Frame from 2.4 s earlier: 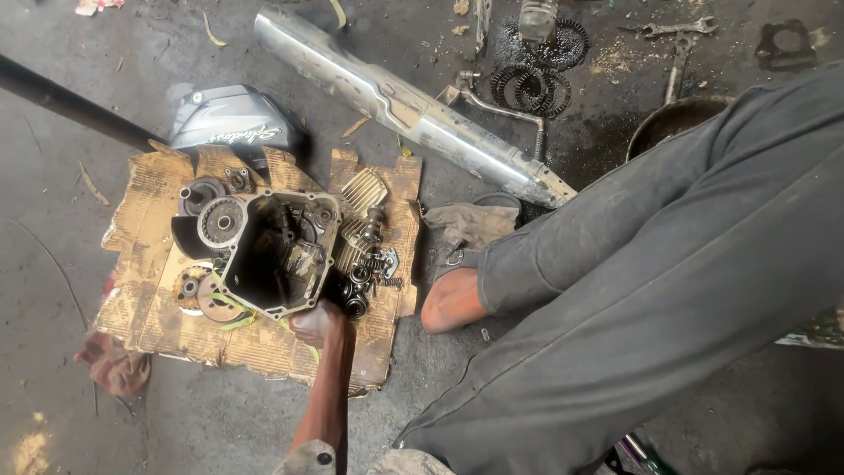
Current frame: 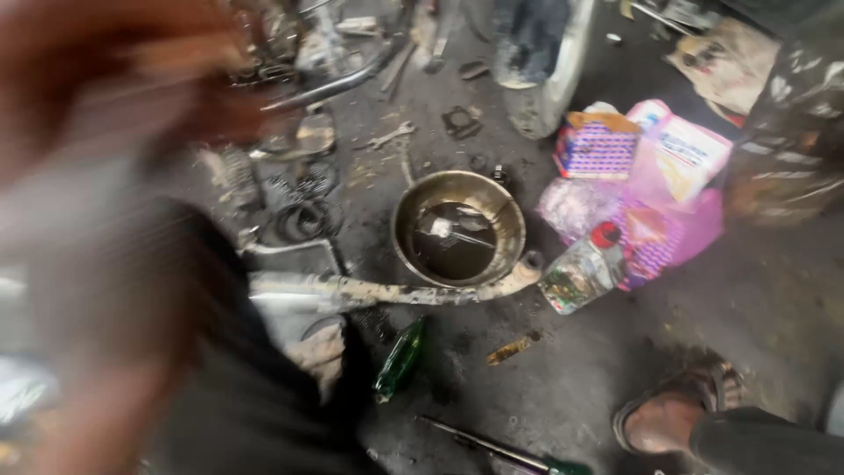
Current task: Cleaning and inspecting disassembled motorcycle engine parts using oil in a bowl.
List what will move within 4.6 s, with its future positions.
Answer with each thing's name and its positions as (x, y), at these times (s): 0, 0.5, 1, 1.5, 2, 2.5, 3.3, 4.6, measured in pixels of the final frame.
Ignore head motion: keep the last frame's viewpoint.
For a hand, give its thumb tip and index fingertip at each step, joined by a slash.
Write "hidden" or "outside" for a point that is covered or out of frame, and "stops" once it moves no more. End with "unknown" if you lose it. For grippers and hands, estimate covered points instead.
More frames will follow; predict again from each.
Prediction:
bunch of small metal gears and pins: hidden hidden (473, 230) (455, 187) (449, 198) (448, 194) (454, 202) (460, 222)
left hand: (243, 148)/(183, 62) (446, 246)/(453, 235) (459, 229)/(464, 225) (455, 189)/(448, 183) (455, 198)/(448, 194) (453, 196)/(445, 194) (440, 200)/(440, 197) (442, 217)/(457, 203)

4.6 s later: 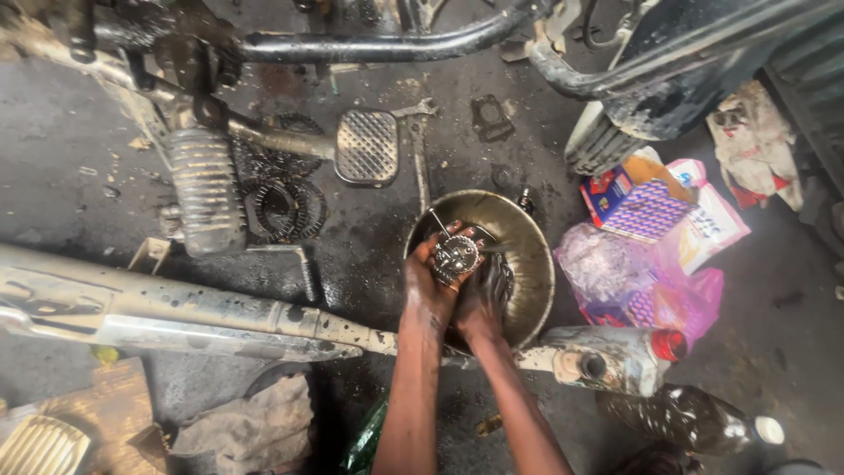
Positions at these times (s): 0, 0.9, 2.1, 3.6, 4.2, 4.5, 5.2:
bunch of small metal gears and pins: (455, 255) (439, 237) (445, 248) (463, 258) (450, 234) (448, 233) (428, 230)
left hand: (432, 241)/(456, 226) (417, 223)/(437, 204) (421, 227)/(445, 219) (441, 236)/(464, 224) (428, 214)/(450, 199) (420, 215)/(447, 203) (404, 202)/(432, 190)
right hand: (461, 288)/(480, 257) (458, 340)/(442, 321) (475, 300)/(467, 282) (478, 268)/(472, 254) (486, 373)/(463, 338) (462, 360)/(463, 341) (467, 283)/(483, 234)

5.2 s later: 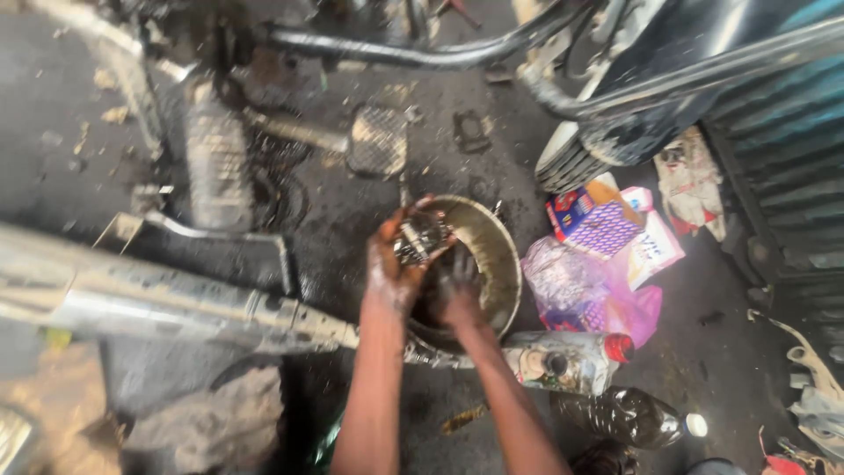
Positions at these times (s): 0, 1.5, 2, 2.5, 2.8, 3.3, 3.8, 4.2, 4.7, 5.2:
bunch of small metal gears and pins: (419, 237) (409, 231) (412, 233) (440, 250) (447, 260) (462, 258) (482, 258) (456, 260) (435, 251) (430, 254)
left hand: (399, 209)/(426, 200) (388, 208)/(413, 197) (388, 204)/(415, 198) (422, 229)/(439, 218) (432, 238)/(454, 229) (437, 242)/(458, 236) (435, 266)/(439, 263) (437, 243)/(456, 243) (417, 226)/(435, 228) (414, 224)/(436, 235)
right hand: (442, 293)/(462, 247) (437, 336)/(415, 315) (443, 334)/(435, 325) (483, 278)/(481, 268) (477, 264)/(471, 249) (503, 264)/(500, 251) (501, 273)/(498, 261) (485, 266)/(478, 255) (453, 276)/(458, 251) (485, 300)/(498, 291)

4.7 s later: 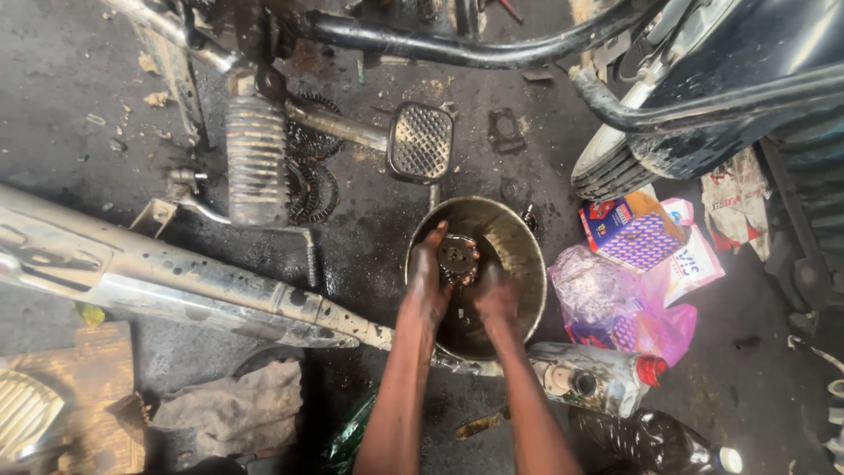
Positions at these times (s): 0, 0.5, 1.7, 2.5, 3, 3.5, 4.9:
bunch of small metal gears and pins: (456, 255) (451, 257) (458, 267) (465, 260) (476, 257) (473, 256) (468, 269)
small thin-handled cleaning brush: hidden hidden (484, 276) (519, 286) (503, 288) hidden (492, 304)
left hand: (440, 227)/(458, 231) (437, 225)/(459, 238) (445, 254)/(455, 262) (457, 226)/(480, 230) (460, 246)/(474, 256) (444, 229)/(462, 224) (458, 255)/(474, 258)
right hand: (470, 280)/(477, 254) (502, 305)/(515, 297) (476, 288)/(478, 271) (504, 292)/(510, 273) (495, 288)/(501, 271) (500, 284)/(509, 276) (509, 304)/(506, 285)

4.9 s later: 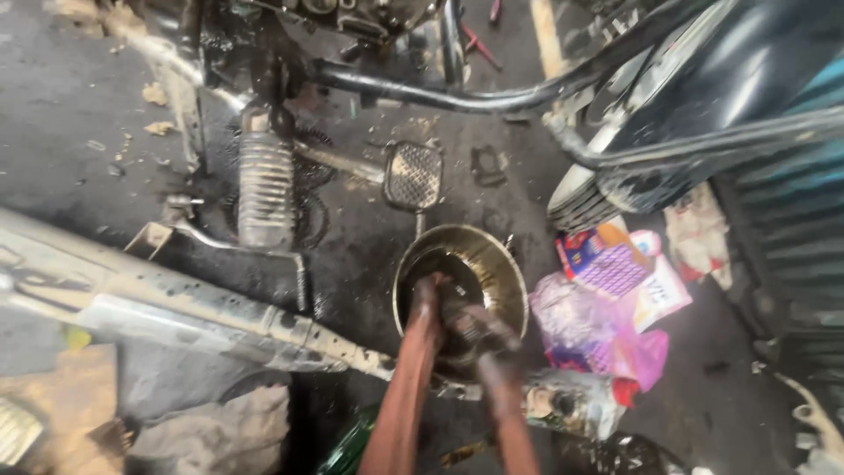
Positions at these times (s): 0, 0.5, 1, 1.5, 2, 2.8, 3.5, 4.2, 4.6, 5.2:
bunch of small metal gears and pins: (446, 290) (452, 289) (450, 291) (463, 297) (484, 298) (520, 301) (504, 301) (512, 298) (509, 279) (514, 283)
clear plastic bottle with white cap: (626, 457) (626, 457) (626, 457) (639, 465) (802, 387) (714, 305) (719, 317) (691, 315) (695, 314) (695, 309)
small thin-handled cleaning brush: (467, 322) (435, 322) stops
left hand: (436, 278)/(451, 280) (443, 262)/(449, 267) (454, 265)/(453, 263) (449, 269)/(459, 266) (476, 269)/(490, 278) (486, 281)/(510, 277) (485, 265)/(506, 281) (499, 277)/(511, 278) (498, 264)/(505, 268) (514, 271)/(509, 276)
right hand: (483, 322)/(480, 303) (506, 379)/(486, 370) outside outside/(682, 474) (722, 391)/(717, 320) (666, 308)/(676, 290) (672, 321)/(694, 293) (664, 332)/(689, 294) (675, 313)/(693, 296) (675, 302)/(698, 284)

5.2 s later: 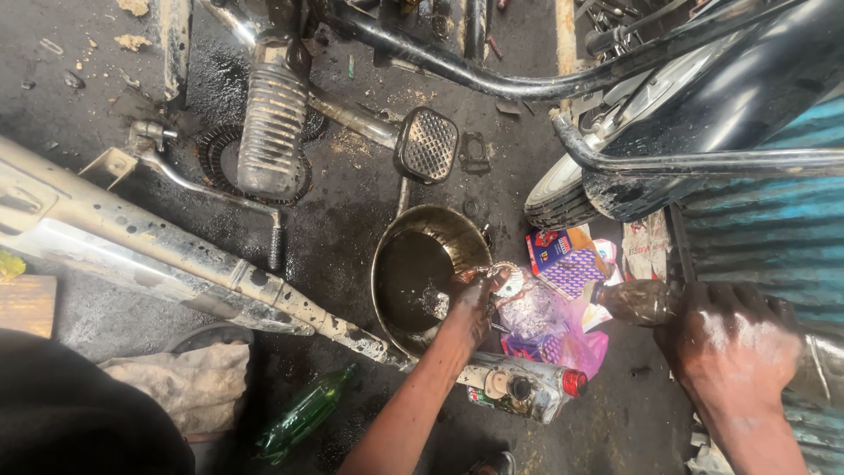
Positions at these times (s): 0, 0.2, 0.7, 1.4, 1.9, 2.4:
bunch of small metal gears and pins: (502, 282) (505, 281) (495, 291) (479, 285) (488, 295) (485, 288)
clear plastic bottle with white cap: (723, 325) (723, 326) (717, 331) (709, 330) (699, 328) (694, 326)
left hand: (505, 271)/(498, 276) (501, 276)/(501, 259) (490, 260)/(504, 264) (476, 256)/(515, 242) (485, 259)/(500, 269) (471, 267)/(483, 276)
right hand: (667, 320)/(694, 306) (665, 322)/(692, 309) (656, 340)/(687, 311) (647, 333)/(672, 320) (636, 331)/(649, 306) (623, 328)/(635, 308)

